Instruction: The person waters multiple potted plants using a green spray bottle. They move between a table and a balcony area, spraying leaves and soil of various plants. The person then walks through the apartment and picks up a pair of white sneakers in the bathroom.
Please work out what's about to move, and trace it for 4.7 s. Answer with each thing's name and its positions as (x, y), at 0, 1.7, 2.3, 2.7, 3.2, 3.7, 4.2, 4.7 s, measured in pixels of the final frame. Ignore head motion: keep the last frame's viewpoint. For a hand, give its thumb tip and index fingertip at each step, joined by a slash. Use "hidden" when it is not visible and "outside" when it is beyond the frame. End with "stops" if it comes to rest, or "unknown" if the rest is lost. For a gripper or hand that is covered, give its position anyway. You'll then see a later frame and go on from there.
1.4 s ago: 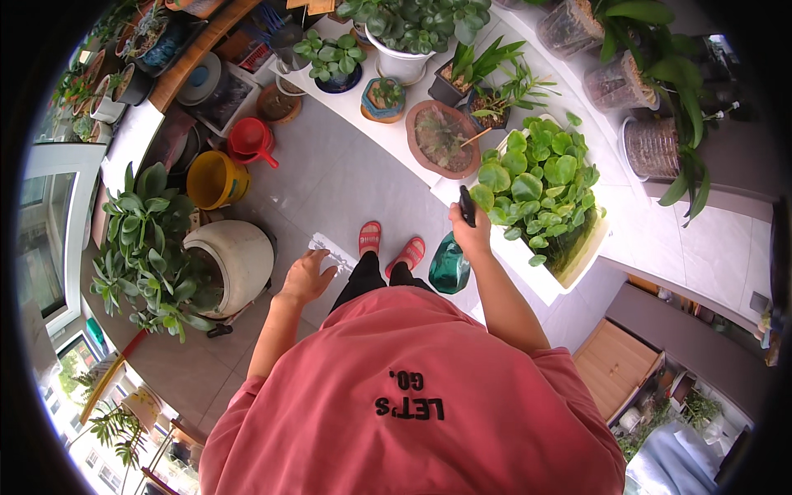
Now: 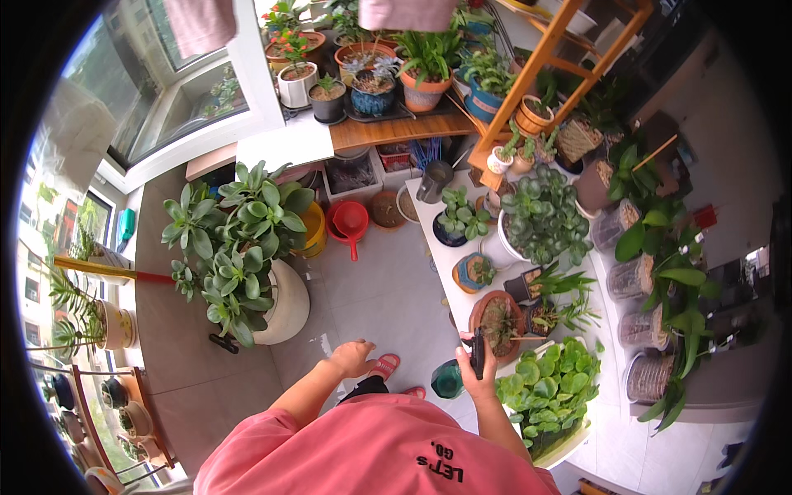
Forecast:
green spray bottle: (453, 374) (532, 243) (451, 308) (434, 307) (402, 310) (420, 330) (453, 378) (446, 396)
left hand: (376, 363)/(373, 347) (343, 329)/(332, 334) (356, 327)/(346, 315) (351, 343)/(340, 325) (335, 355)/(327, 344) (339, 346)/(330, 332) (365, 346)/(359, 330) (353, 394)/(342, 381)
right hand: (459, 349)/(467, 337) (556, 183)/(549, 192) (458, 263)/(458, 257) (434, 266)/(435, 256) (394, 267)/(396, 258) (426, 293)/(424, 279) (464, 351)/(467, 335) (444, 369)/(442, 352)

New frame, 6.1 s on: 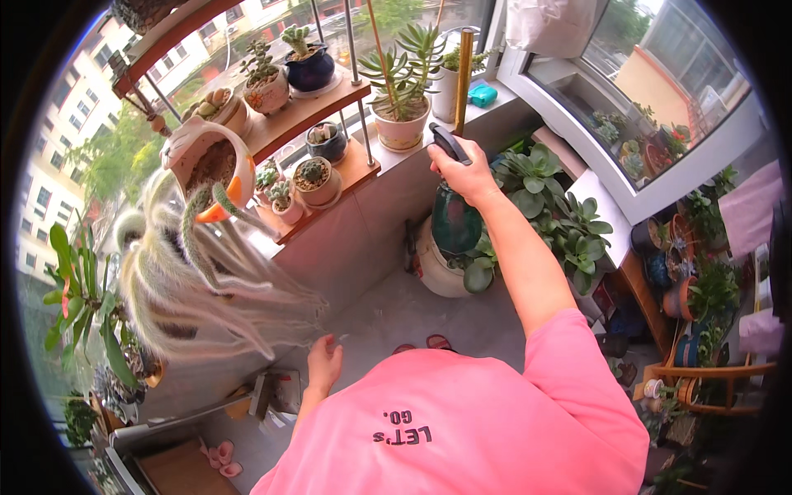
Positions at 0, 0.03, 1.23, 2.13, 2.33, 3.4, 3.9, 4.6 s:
green spray bottle: (455, 213) (454, 212) (367, 390) (243, 465) (228, 468) outside outside outside
left hand: (338, 349)/(330, 339) (341, 349)/(332, 340) (343, 456)/(330, 454) outside outside unknown
right hand: (428, 149)/(431, 159) (431, 147)/(434, 157) (358, 395)/(342, 384) (238, 464)/(227, 459) (227, 469)/(218, 466) outside outside outside

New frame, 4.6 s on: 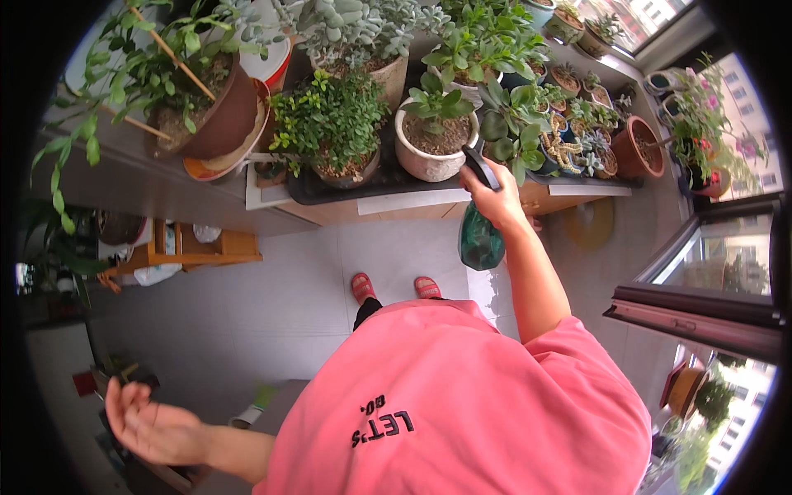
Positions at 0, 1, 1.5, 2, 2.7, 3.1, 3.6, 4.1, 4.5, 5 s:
green spray bottle: (480, 231) (480, 249) (488, 247) (519, 233) (532, 287) (547, 262) (547, 267) (608, 220) (605, 208) (599, 217)
left hand: (125, 417)/(109, 394) (259, 261)/(259, 246) (289, 264)/(289, 250) (292, 261)/(292, 246) (313, 257)/(314, 242) (330, 255)/(333, 240) (346, 253)/(349, 236) (357, 247)/(361, 229) (337, 258)/(339, 241) (339, 256)/(341, 239)
right hand: (461, 169)/(469, 171) (468, 191)/(474, 193) (476, 193)/(481, 194) (529, 183)/(527, 182) (533, 241)/(534, 243) (559, 222)/(559, 216) (559, 221)/(559, 220) (649, 193)/(644, 194) (647, 178)/(639, 182) (639, 183)/(631, 189)

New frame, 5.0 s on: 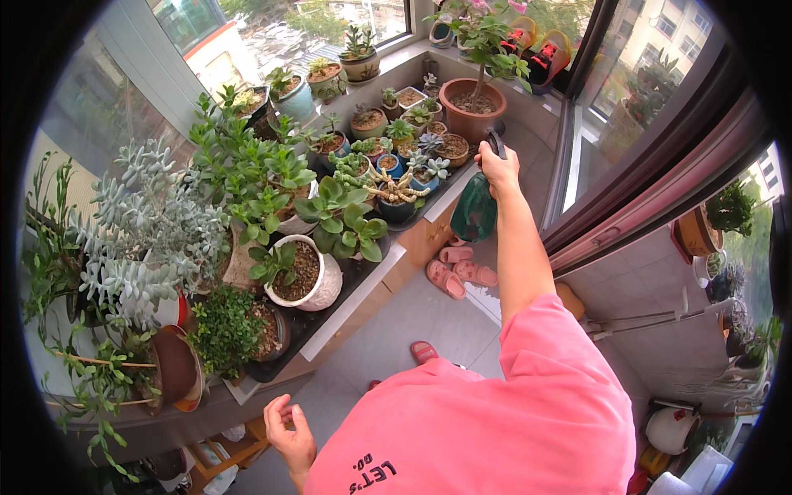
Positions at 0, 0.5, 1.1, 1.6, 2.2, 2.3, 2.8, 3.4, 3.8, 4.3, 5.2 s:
green spray bottle: (475, 204) (476, 202) (469, 195) (472, 231) (469, 252) (479, 255) (463, 240) (462, 238) (473, 225) (442, 222) (414, 139)
left hand: (295, 410)/(288, 399) (295, 408)/(288, 396) (298, 403)/(290, 393) (292, 408)/(289, 407) (321, 432)/(318, 437) (326, 436)/(323, 440) (332, 442)/(325, 445) (332, 450)/(320, 453) (329, 436)/(313, 438) (341, 453)/(325, 454) (350, 459)/(339, 460)
right hand: (480, 142)/(480, 152) (475, 144)/(481, 146) (462, 133)/(464, 129) (470, 172)/(475, 166) (467, 198)/(471, 191) (473, 200)/(478, 193) (434, 191)/(437, 184) (442, 190)/(443, 185) (454, 177)/(452, 171) (411, 175)/(412, 168) (390, 75)/(391, 83)

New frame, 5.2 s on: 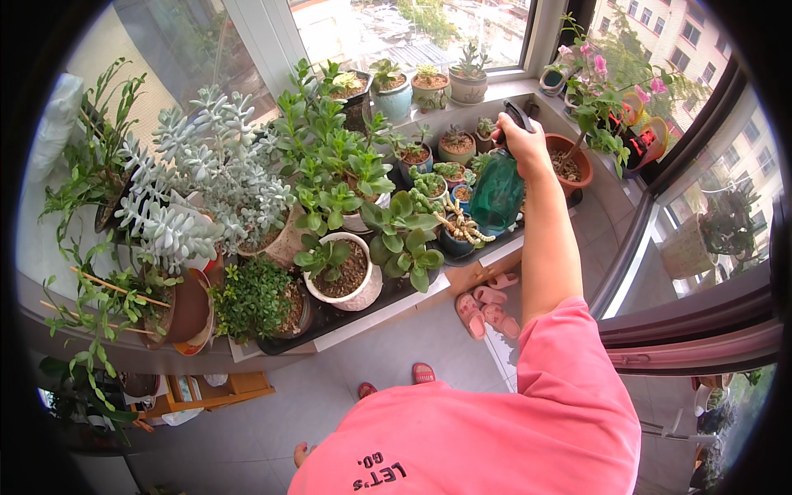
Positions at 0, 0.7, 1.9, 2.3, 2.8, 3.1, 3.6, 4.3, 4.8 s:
green spray bottle: (497, 188) (422, 303) (222, 412) (226, 450) (165, 461) (171, 451) outside outside outside
left hand: (315, 449)/(305, 446) (325, 454)/(313, 451) outside outside outside outside outside outside outside/(232, 489)
right hand: (495, 116)/(494, 124) (395, 259)/(393, 254) (180, 383)/(185, 378) (211, 445)/(207, 440) (161, 461)/(156, 458) (158, 444)/(156, 442) outside/(155, 494) outside outside

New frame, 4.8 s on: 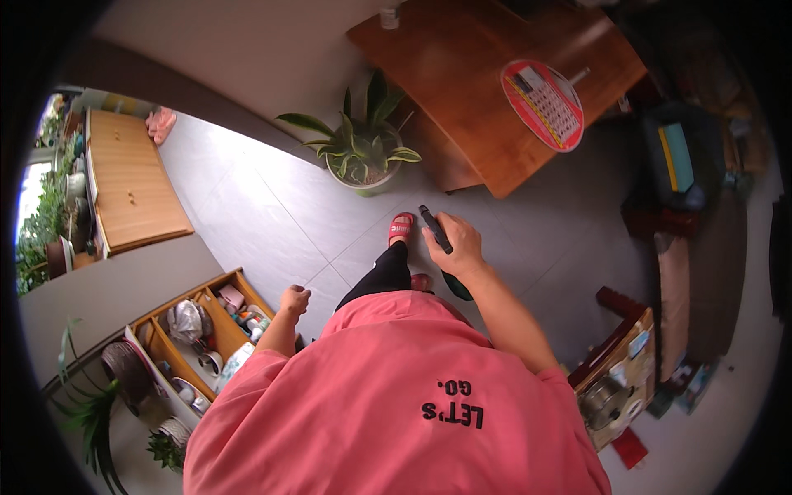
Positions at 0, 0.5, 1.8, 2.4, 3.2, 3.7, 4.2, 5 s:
green spray bottle: (452, 272) (435, 211) (490, 15) outside (426, 4) (418, 1) (418, 1) hidden
left hand: (308, 291)/(305, 291) (335, 248)/(331, 244) (356, 301)/(349, 300) (375, 322)/(369, 322) (373, 303)/(366, 302) (380, 301)/(370, 303) (419, 314)/(381, 323) (378, 423)/(350, 429)
right hand: (424, 232)/(435, 226) (405, 181)/(416, 180) outside outside (422, 29)/(431, 4) (454, 30)/(462, 8) (486, 161)/(417, 148) (352, 436)/(360, 425)

